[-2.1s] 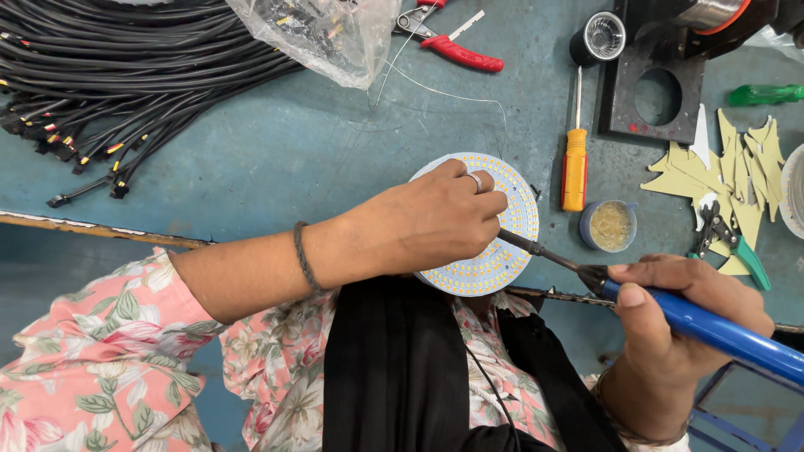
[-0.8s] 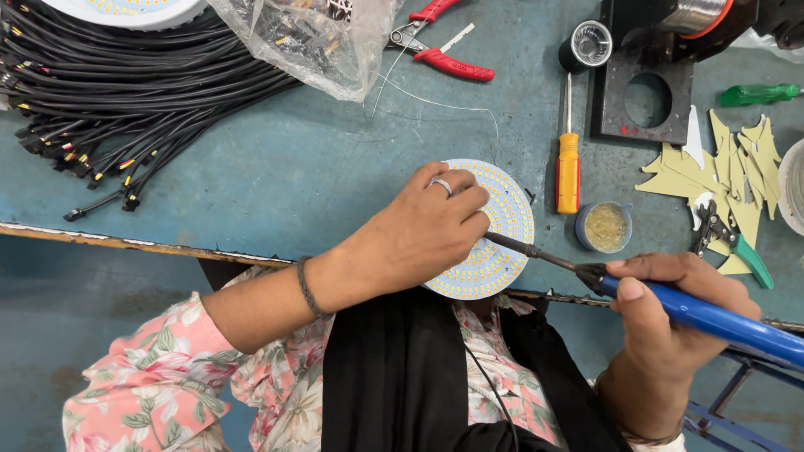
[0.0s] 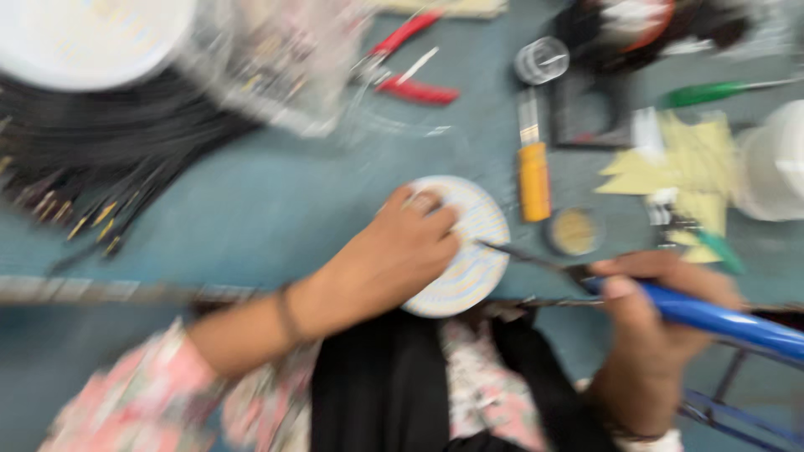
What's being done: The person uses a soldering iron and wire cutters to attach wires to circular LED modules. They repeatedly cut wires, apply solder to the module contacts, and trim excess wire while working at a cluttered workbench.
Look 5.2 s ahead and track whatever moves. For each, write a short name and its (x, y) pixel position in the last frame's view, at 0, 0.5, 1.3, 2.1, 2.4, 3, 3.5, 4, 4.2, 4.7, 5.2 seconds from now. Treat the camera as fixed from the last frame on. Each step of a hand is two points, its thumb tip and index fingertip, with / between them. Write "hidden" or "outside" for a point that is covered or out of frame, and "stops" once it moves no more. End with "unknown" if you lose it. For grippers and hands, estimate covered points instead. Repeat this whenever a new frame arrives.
blue soldering iron: (651, 295) (611, 313) (665, 293) (687, 300) (675, 283) (681, 277) (687, 284) (650, 259) stops
strand of solder wire: (402, 129) (402, 129) (402, 129) (402, 129) (402, 129) (353, 124) (407, 57) (420, 165) (415, 168) stops
left hand: (426, 261)/(426, 251) (387, 242)/(385, 239) (657, 330)/(638, 304) (578, 279)/(586, 246) (455, 169)/(474, 146) (450, 174)/(458, 164) (484, 149)/(477, 137) (536, 252)/(525, 241) (542, 250)/(529, 242) (548, 254)/(536, 246) (552, 253)/(540, 245)
right hand: (614, 278)/(612, 267) (588, 298)/(582, 285) (652, 277)/(637, 268) (686, 286)/(670, 281) (687, 288)/(665, 285) (692, 280)/(670, 275) (701, 285)/(675, 279) (683, 253)/(656, 255) stops

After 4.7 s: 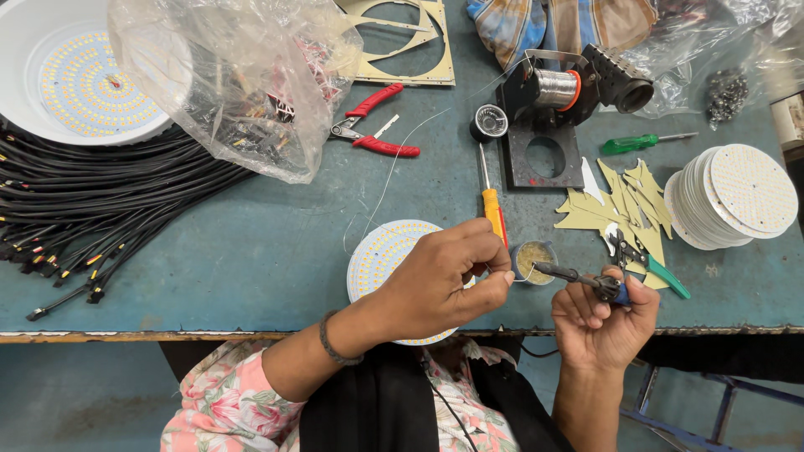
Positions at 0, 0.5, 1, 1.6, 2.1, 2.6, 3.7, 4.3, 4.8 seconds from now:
blue soldering iron: (611, 290) (611, 289) (611, 289) (617, 301) (607, 321) (584, 316) (561, 306) (580, 302) (573, 307)
strand of solder wire: (376, 208) (377, 210) (376, 210) (327, 152) (313, 183) stops
left hand: (506, 281)/(496, 275) (509, 280)/(499, 274) (511, 277)/(498, 269) (377, 173)/(370, 150) (426, 280)/(420, 259) (423, 272)/(419, 258) stops
right hand: (636, 281)/(613, 283) (637, 282)/(613, 284) (637, 283)/(613, 285) (646, 297)/(619, 296) (627, 316)/(640, 304) (589, 305)/(611, 297) (541, 292)/(561, 287) (571, 284)/(585, 284) (565, 288)/(579, 286)

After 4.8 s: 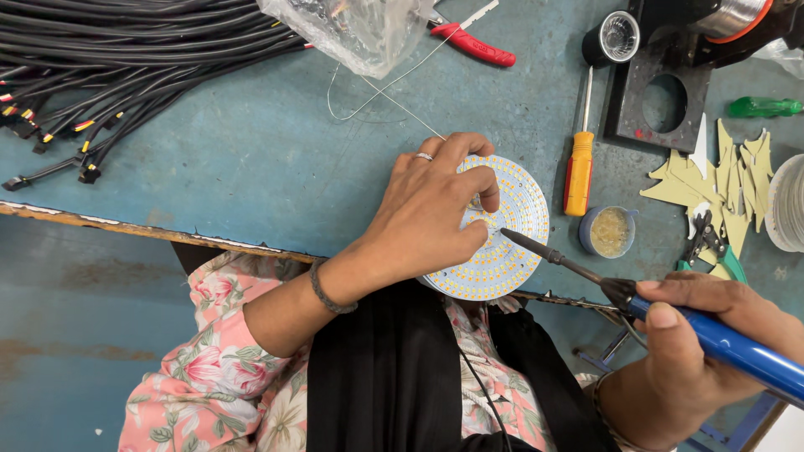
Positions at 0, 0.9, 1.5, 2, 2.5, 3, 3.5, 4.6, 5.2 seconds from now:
blue soldering iron: (668, 320) outside outside stops
red-handled wire cutters: (455, 30) (455, 30) (455, 30) (493, 49) (558, 80) (603, 230) (597, 248) (546, 252) (544, 259)
left hand: (475, 225)/(481, 209) (377, 171)/(366, 174) (465, 226)/(483, 172) (404, 186)/(397, 170) (572, 182)/(539, 99) (536, 250)/(537, 221) (454, 221)/(447, 215) (459, 231)/(451, 216) (456, 232)/(454, 220)
right hand: (656, 291)/(669, 291) outside (521, 10)/(532, 4) unknown

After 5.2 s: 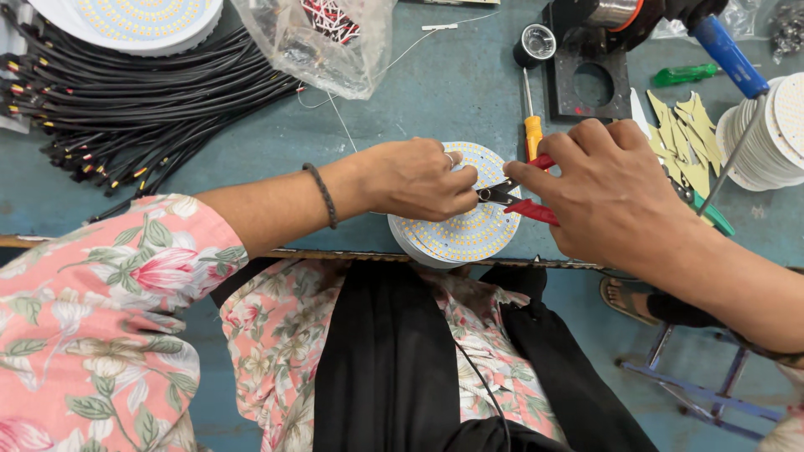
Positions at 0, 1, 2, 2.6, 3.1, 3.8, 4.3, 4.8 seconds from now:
red-handled wire cutters: (523, 193) (520, 195) (485, 84) (435, 78) stops
round LED board: (461, 202) (461, 202) (461, 202) (461, 202) (505, 171) outside stops
tiny wire piece: hidden hidden hidden (454, 190) (358, 185) (435, 205) (490, 220) (498, 221)
left hand: (450, 201)/(445, 190) (449, 202)/(443, 191) (447, 191)/(445, 181) (443, 195)/(445, 194) (359, 192)/(354, 190) (424, 215)/(421, 202) (483, 235)/(488, 222) (495, 230)/(502, 214)
right hand: (555, 204)/(513, 166) (546, 201)/(508, 171) (493, 122)/(484, 64) (481, 150)/(484, 135) (539, 128)/(530, 115) (503, 49)/(504, 53) (498, 228)/(501, 217) (499, 229)/(503, 221)

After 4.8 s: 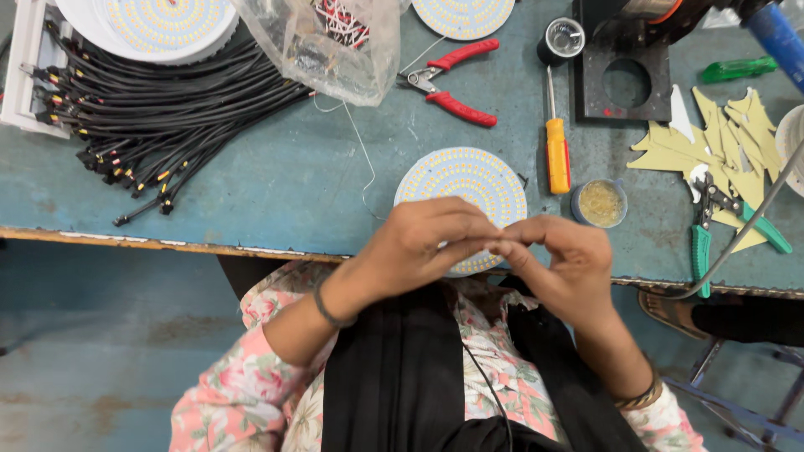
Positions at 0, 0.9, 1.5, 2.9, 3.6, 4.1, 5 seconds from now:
tiny wire piece: (498, 237) (563, 213) (568, 218) (604, 185) (598, 222) (532, 202) (510, 232)
left hand: (491, 248)/(499, 232) (555, 224)/(546, 215) (557, 224)/(562, 211) (500, 235)/(461, 245) (535, 223)/(531, 213) (448, 198)/(457, 183) (491, 248)/(499, 226)
right hand: (502, 243)/(507, 235) (562, 203)/(572, 214) (576, 219)/(584, 221) (606, 192)/(611, 184) (603, 227)/(607, 218) (535, 210)/(540, 203) (509, 229)/(528, 242)

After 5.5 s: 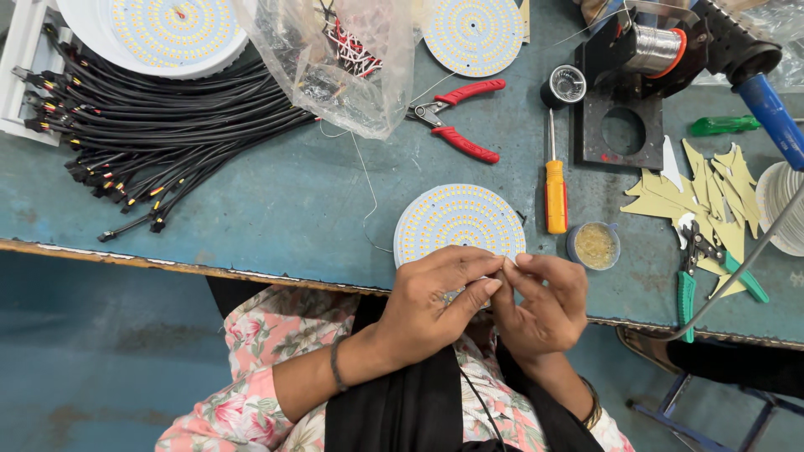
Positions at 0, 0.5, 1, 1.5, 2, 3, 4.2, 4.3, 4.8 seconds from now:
left hand: (490, 285)/(496, 263) (487, 266)/(485, 256) (486, 263)/(485, 251) (480, 263)/(480, 250) (430, 232)/(432, 220) (456, 254)/(460, 238) (441, 266)/(466, 243) stops
right hand: (497, 266)/(509, 264) (494, 281)/(498, 266) (494, 283)/(495, 265) (495, 285)/(492, 266) (497, 297)/(511, 273) (506, 254)/(522, 189) (496, 270)/(492, 243) stops

